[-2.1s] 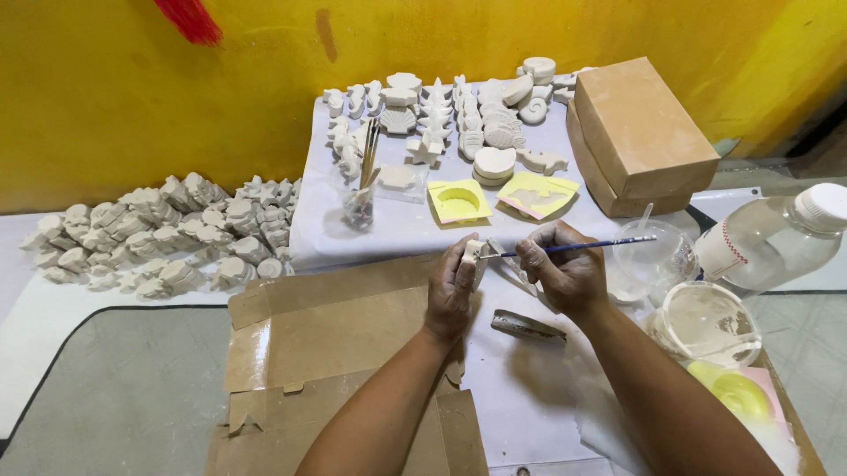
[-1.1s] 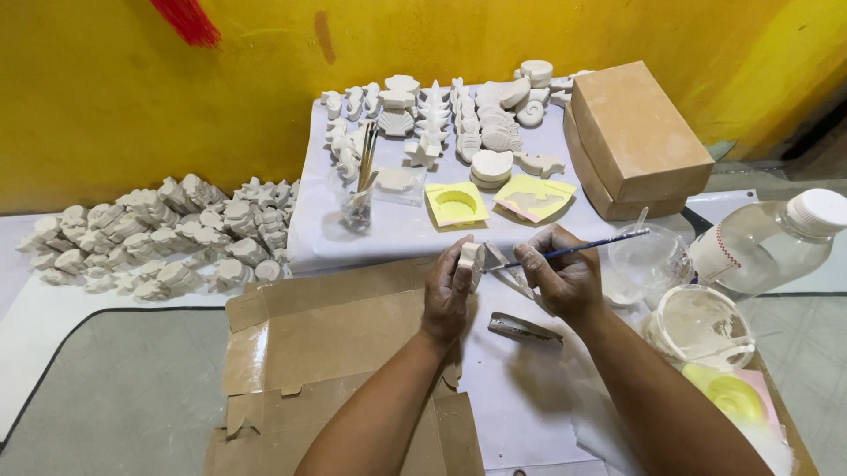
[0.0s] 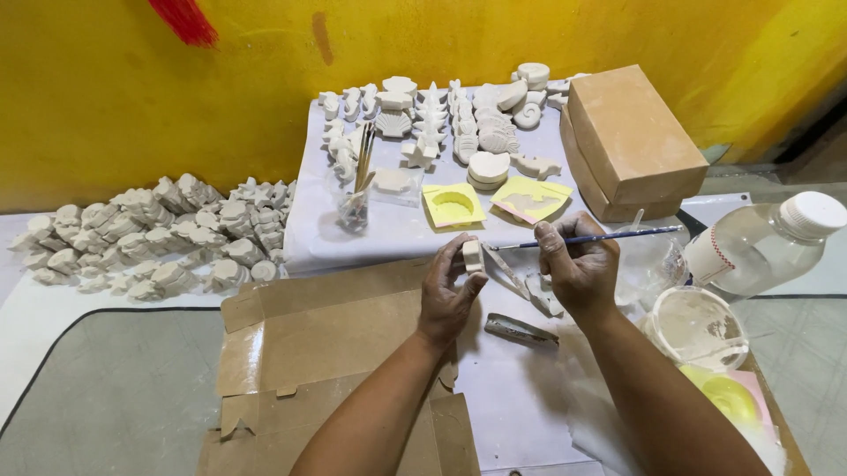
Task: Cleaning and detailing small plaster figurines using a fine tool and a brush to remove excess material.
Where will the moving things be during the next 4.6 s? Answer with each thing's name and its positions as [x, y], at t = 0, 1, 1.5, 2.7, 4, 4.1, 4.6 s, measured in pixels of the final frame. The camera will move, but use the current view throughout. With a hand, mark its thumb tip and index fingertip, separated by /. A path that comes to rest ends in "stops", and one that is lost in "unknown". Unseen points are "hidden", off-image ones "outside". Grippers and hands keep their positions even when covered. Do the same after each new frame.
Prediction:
thin blue paintbrush: [582, 239] [574, 238] [566, 240] [584, 230] [552, 238] [549, 241] [565, 241]
left hand: [484, 277]/[464, 236] [500, 281]/[470, 241] [501, 282]/[472, 240] [484, 275]/[465, 235] [460, 269]/[468, 240] stops
right hand: [542, 223]/[543, 247] [533, 230]/[535, 242] [528, 227]/[533, 239] [532, 225]/[533, 221] [517, 249]/[515, 260] [510, 254]/[512, 264] [522, 244]/[519, 247]

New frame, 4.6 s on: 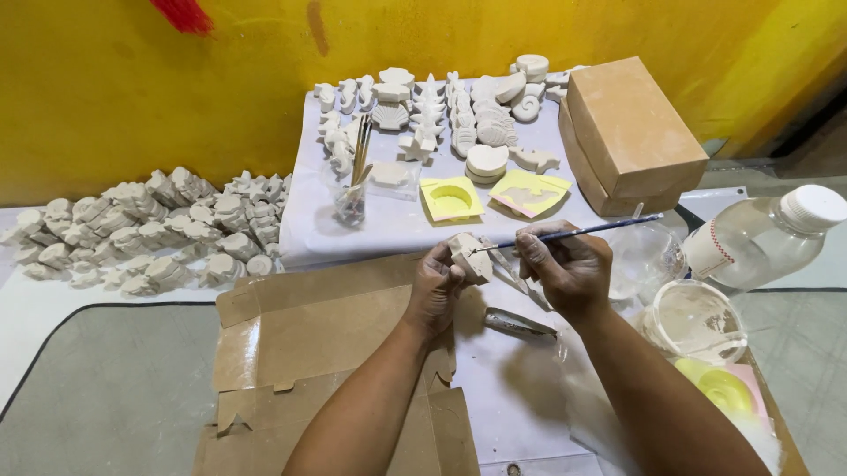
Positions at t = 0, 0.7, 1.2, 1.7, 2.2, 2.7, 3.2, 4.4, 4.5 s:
thin blue paintbrush: [566, 234] [554, 238] [559, 242] [551, 237] [564, 236] [561, 244] [552, 245] [545, 259] [545, 255]
left hand: [461, 268]/[466, 237] [471, 270]/[464, 237] [469, 267]/[462, 236] [467, 267]/[462, 233] [450, 253]/[460, 230] [447, 250]/[463, 226] [450, 263]/[458, 227] [467, 274]/[465, 228] [466, 275]/[465, 230]
right hand: [523, 237]/[520, 241] [509, 245]/[509, 247] [514, 236]/[517, 235] [507, 243]/[509, 244] [517, 237]/[517, 237] [513, 240]/[514, 252] [505, 243]/[502, 252] [494, 260]/[495, 267] [498, 256]/[495, 263]

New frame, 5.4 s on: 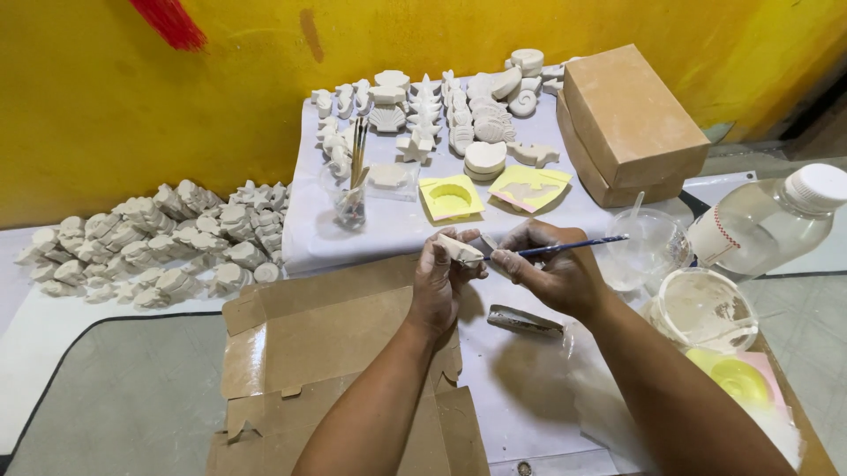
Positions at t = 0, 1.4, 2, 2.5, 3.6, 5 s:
thin blue paintbrush: [548, 249] [549, 245] [557, 245] [569, 227] [556, 238] [545, 255]
left hand: [434, 242]/[455, 232] [440, 241]/[463, 235] [447, 242]/[467, 240] [440, 240]/[461, 240] [427, 238]/[465, 242] [427, 240]/[475, 249]
right hand: [498, 254]/[503, 256] [503, 247]/[507, 248] [508, 237]/[512, 239] [523, 226]/[525, 233] [514, 234]/[520, 236] [500, 245]/[510, 247]

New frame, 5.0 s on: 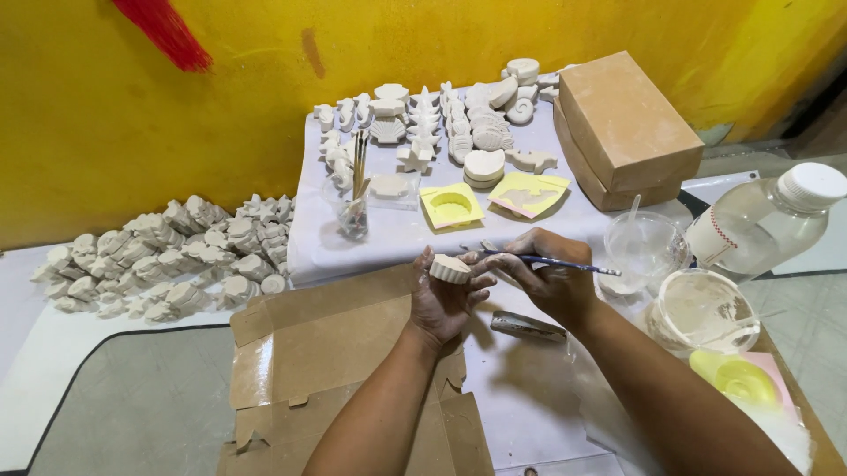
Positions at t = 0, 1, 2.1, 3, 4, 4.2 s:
small white plaster figurine: [450, 268] [447, 275] [454, 261] [456, 260] [458, 263] [429, 257]
thin blue paintbrush: [543, 260] [526, 269] [541, 254] [538, 254] [559, 226] [515, 261]
left hand: [429, 248]/[475, 256] [421, 249]/[470, 259] [420, 245]/[471, 234] [420, 247]/[469, 232] [427, 256]/[468, 230] [397, 258]/[427, 231]
right hand: [498, 252]/[509, 253] [481, 285]/[494, 277] [499, 266]/[506, 261] [496, 260]/[505, 257] [519, 222]/[537, 248] [499, 268]/[520, 277]

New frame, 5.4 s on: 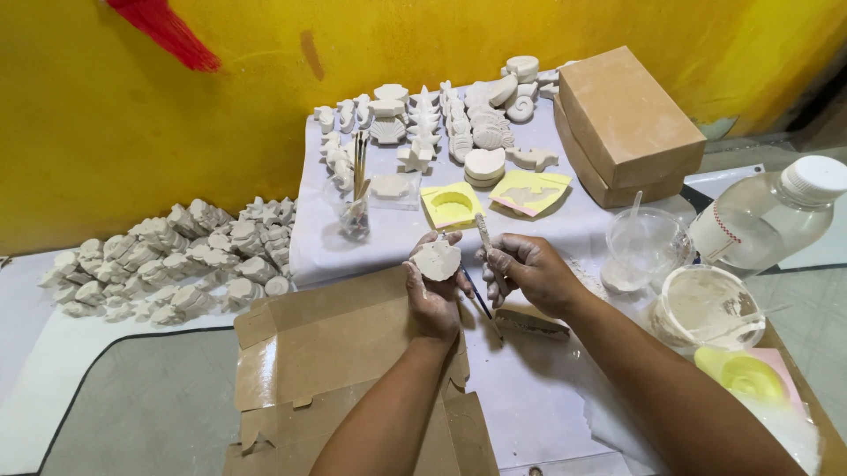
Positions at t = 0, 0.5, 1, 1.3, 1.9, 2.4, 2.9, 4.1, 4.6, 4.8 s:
small white plaster figurine: [437, 259] [445, 260] [442, 259] [440, 254] [440, 249] [453, 249] stops
flat plaster-coated scraping tool: [488, 250] [489, 249] [487, 238] [486, 239] [473, 256] [480, 256] [466, 264] [478, 257] [484, 252] [467, 259]
left hand: [404, 264]/[433, 236] [418, 263]/[441, 235] [415, 262]/[440, 228] [413, 261]/[434, 227] [415, 258]/[425, 226] [424, 260]/[431, 229] [427, 263]/[439, 229] [423, 264]/[435, 230] [415, 262]/[425, 232] [423, 265]/[435, 230]
right hand: [487, 254]/[483, 271] [493, 245]/[497, 267] [490, 248]/[489, 270] [490, 252]/[495, 248] [477, 268]/[482, 263] [483, 265]/[488, 263] [470, 283]/[472, 281] [480, 277]/[482, 263] [493, 267]/[486, 259] [478, 280]/[474, 281]

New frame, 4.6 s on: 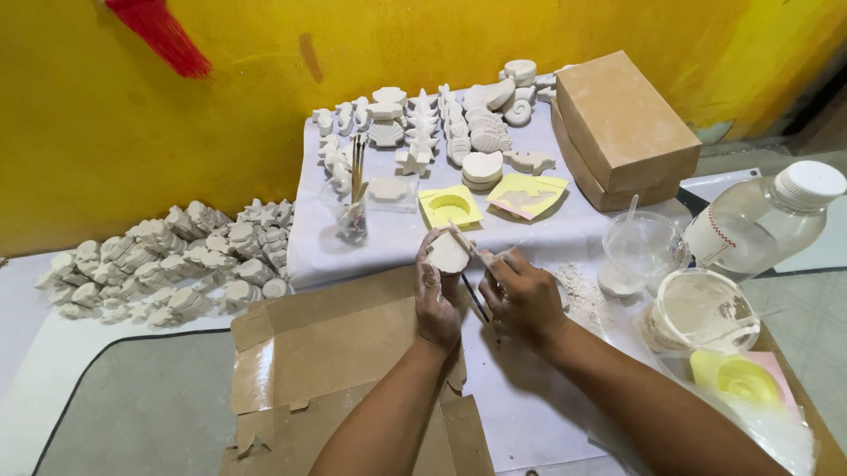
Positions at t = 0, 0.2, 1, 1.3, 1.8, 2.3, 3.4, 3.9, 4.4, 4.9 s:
flat plaster-coated scraping tool: [476, 257] [459, 263] [450, 276] [475, 252] [464, 260] [450, 276] [458, 266] [460, 260] [472, 253] [463, 255]
right hand: [489, 269]/[482, 261] [474, 282]/[470, 283] [471, 294]/[471, 301] [484, 267]/[486, 269] [470, 282]/[468, 273] [470, 291]/[468, 297] [473, 277]/[469, 282] [479, 270]/[474, 274] [483, 264]/[483, 266] [483, 272]/[482, 276]

